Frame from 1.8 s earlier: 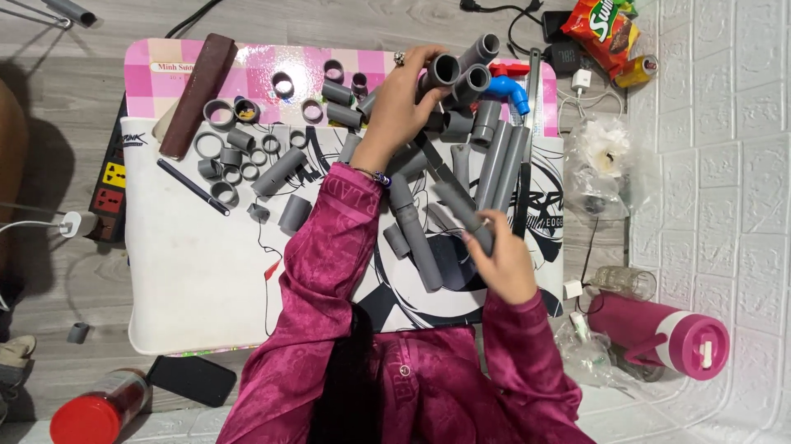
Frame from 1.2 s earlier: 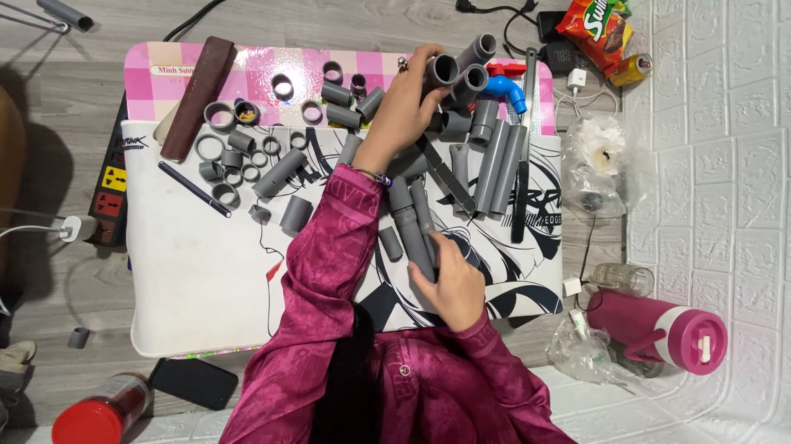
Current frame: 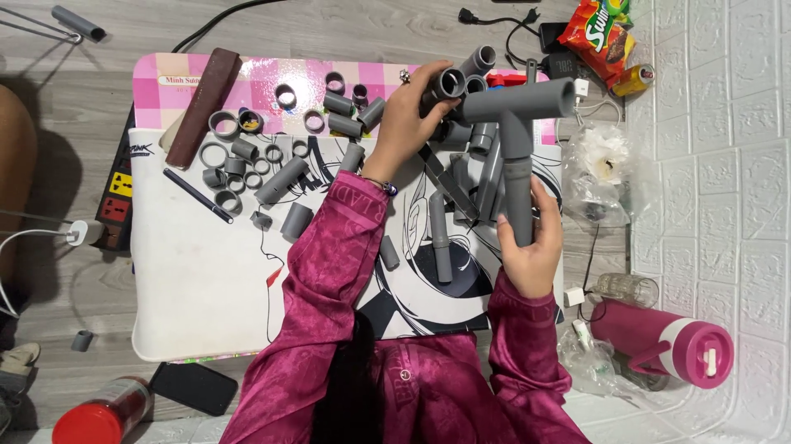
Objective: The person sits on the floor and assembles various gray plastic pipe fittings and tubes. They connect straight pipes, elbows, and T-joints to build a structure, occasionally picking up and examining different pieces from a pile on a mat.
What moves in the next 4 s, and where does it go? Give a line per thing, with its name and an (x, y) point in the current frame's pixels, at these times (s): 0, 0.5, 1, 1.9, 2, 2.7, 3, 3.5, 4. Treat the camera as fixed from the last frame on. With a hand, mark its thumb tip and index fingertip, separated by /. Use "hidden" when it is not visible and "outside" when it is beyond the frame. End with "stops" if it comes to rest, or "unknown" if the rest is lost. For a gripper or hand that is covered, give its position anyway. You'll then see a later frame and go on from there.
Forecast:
gray PVC T-joint: (515, 109) (516, 76) (511, 72) (479, 75) (497, 74) (536, 84) (518, 77) (511, 76) (492, 82)
gray pipe with socket end: (519, 200) (510, 179) (510, 176) (486, 171) (493, 176) (512, 181) (505, 176) (501, 175) (495, 179)
right hand: (503, 222)/(529, 182) (494, 193)/(523, 157) (497, 192)/(522, 156) (476, 186)/(497, 151) (482, 189)/(505, 157) (495, 190)/(526, 166) (490, 187)/(516, 160) (486, 186)/(512, 160) (484, 190)/(502, 164)

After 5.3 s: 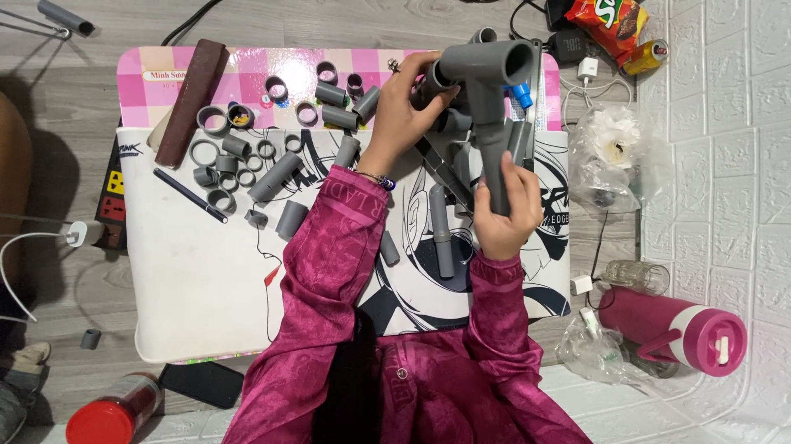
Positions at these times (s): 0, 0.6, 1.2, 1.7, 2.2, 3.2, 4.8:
gray PVC T-joint: (483, 68) (492, 73) (540, 94) (478, 77) (493, 46) (506, 34) (493, 64)
gray pipe with socket end: (496, 170) (497, 173) (516, 186) (495, 174) (521, 181) (603, 138) hidden
left hand: (453, 94)/(443, 59) (454, 96)/(444, 60) (455, 94)/(443, 62) (453, 99)/(448, 61) (455, 100)/(445, 64) (271, 157)/(298, 119) unknown
right hand: (485, 184)/(503, 155) (485, 186)/(506, 159) (496, 192)/(529, 182) (487, 188)/(502, 163) (506, 198)/(532, 182) (594, 132)/(602, 126) (484, 91)/(488, 58)

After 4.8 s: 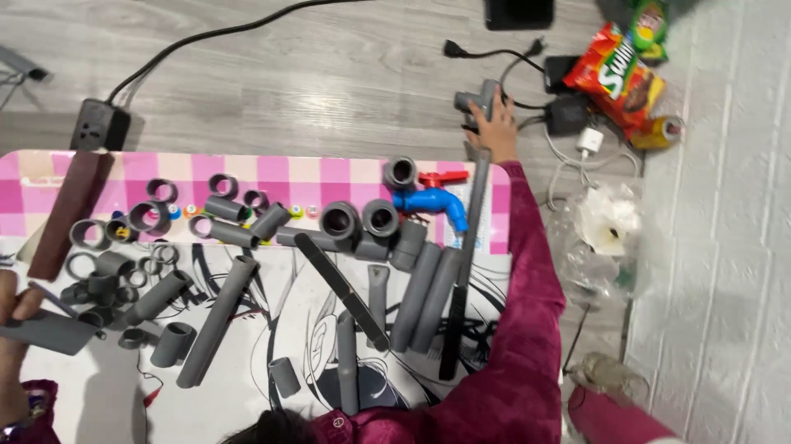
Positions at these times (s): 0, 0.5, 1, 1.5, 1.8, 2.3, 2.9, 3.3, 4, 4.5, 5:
gray PVC T-joint: (482, 102) (472, 126) (500, 133) (637, 261) (457, 293) (358, 291) (368, 320) (350, 288) (349, 270) (346, 339) (290, 372)
gray pipe with socket end: hidden (52, 350) (63, 359) (80, 371) (244, 387) (233, 398) (246, 364) (263, 313) (242, 327) (226, 392) (215, 409)
right hand: (466, 135)/(471, 101) (470, 152)/(479, 112) (503, 147)/(523, 120) (650, 273)/(634, 245) (457, 323)/(447, 291) (306, 346)/(312, 313) (307, 379)/(312, 343) (283, 344)/(296, 322) (450, 375)/(415, 280) outside/(341, 335) outside/(390, 383)

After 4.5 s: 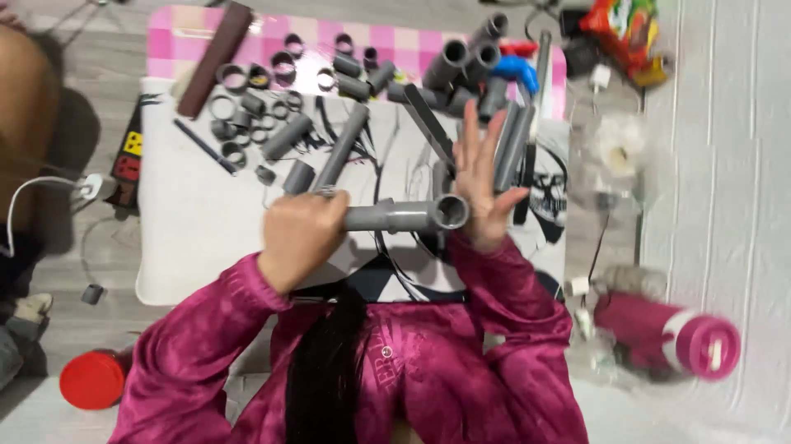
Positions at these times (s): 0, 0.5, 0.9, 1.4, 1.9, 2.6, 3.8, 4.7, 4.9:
gray PVC T-joint: (440, 213) (382, 263) (288, 229) (267, 221) (300, 181) (575, 165) (412, 232) (451, 229) (406, 235)
gray pipe with socket end: (361, 218) (325, 267) (255, 256) (240, 253) (285, 219) (552, 209) (439, 280) (483, 263) (449, 249)
long gray straight pipe: (342, 148) (342, 148) (342, 148) (342, 148) (342, 148) (342, 148) (341, 221) (346, 219) (349, 219)
left hand: (325, 203)/(325, 207) (309, 268)/(314, 256) (261, 256)/(262, 228) (255, 246)/(247, 236) (309, 222)/(299, 205) (367, 212)/(361, 189) (331, 225)/(327, 220) stops
right hand: (526, 198)/(498, 115) (490, 286)/(501, 212) (628, 335)/(626, 329) (650, 327)/(659, 317) (608, 177)/(643, 170) (501, 207)/(521, 189) (430, 285)/(434, 259) (448, 262)/(477, 220) (426, 249)/(428, 222)

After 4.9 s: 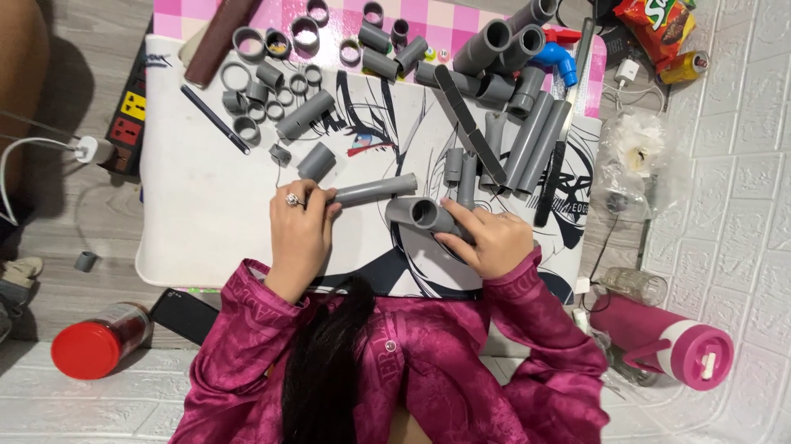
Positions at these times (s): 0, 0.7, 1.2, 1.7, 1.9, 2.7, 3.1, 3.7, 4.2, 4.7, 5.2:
gray PVC T-joint: (417, 215) (426, 193) (498, 169) (442, 178) (465, 186) (314, 172) (401, 165) (353, 177) (334, 186) (345, 184) (356, 205)
gray pipe with socket end: (462, 233) (455, 212) (526, 203) (476, 203) (493, 211) (585, 208) (530, 140) (556, 148) (547, 165) (553, 167) (562, 170)
wide gray pipe with coupling: (482, 47) (482, 47) (482, 47) (482, 47) (482, 47) (482, 47) (482, 47) (482, 47) (482, 47) (476, 47) (456, 212)
left hand: (342, 199)/(332, 195) (344, 205)/(335, 197) (348, 206)/(337, 200) (350, 205)/(337, 199) (347, 202)/(335, 195) (337, 155)/(321, 147) (404, 181)/(393, 150) (353, 188)/(358, 160) (329, 192)/(339, 161) (341, 191)/(350, 162) (365, 223)/(346, 176)
right hand: (438, 232)/(441, 202) (433, 212)/(446, 191) (490, 196)/(496, 178) (442, 207)/(467, 205) (464, 210)/(474, 195) (547, 202)/(611, 173) (533, 134)/(550, 78) (586, 96)/(613, 56) (560, 114)/(572, 93) (465, 64)/(488, 24) (430, 227)/(434, 189)

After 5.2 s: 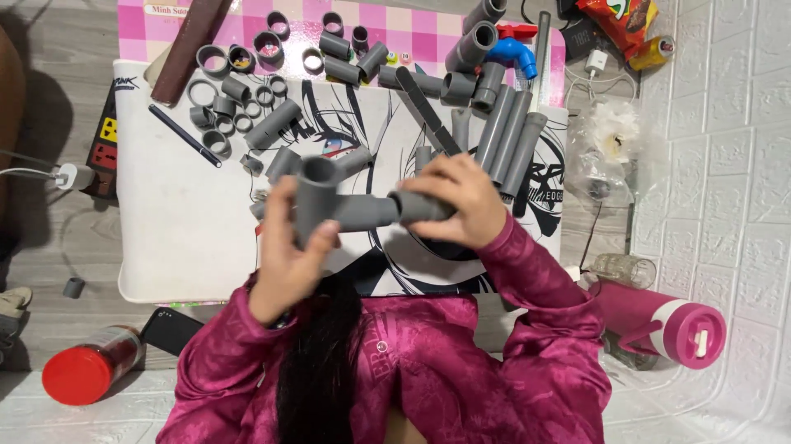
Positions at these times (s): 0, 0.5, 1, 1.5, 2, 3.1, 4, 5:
gray PVC T-joint: (324, 203) (370, 231) (278, 199) (348, 217) (355, 225) (382, 241) (329, 153) (326, 157)
wide gray pipe with coupling: (424, 205) (425, 242) (461, 210) (430, 215) (423, 218) (412, 251) (373, 202) (371, 205)
left hand: (334, 220)/(312, 176) (387, 251)/(368, 205) (286, 206)/(271, 172) (362, 228)/(346, 201) (379, 244)/(360, 211) (351, 294)/(394, 212) (352, 193)/(351, 165) (352, 198)/(364, 174)
right hand: (403, 223)/(403, 185) (402, 263)/(400, 227) (473, 190)/(445, 176) (435, 223)/(446, 199) (434, 226)/(441, 194) (381, 268)/(389, 239) (523, 151)/(553, 126) (508, 100)/(515, 90)

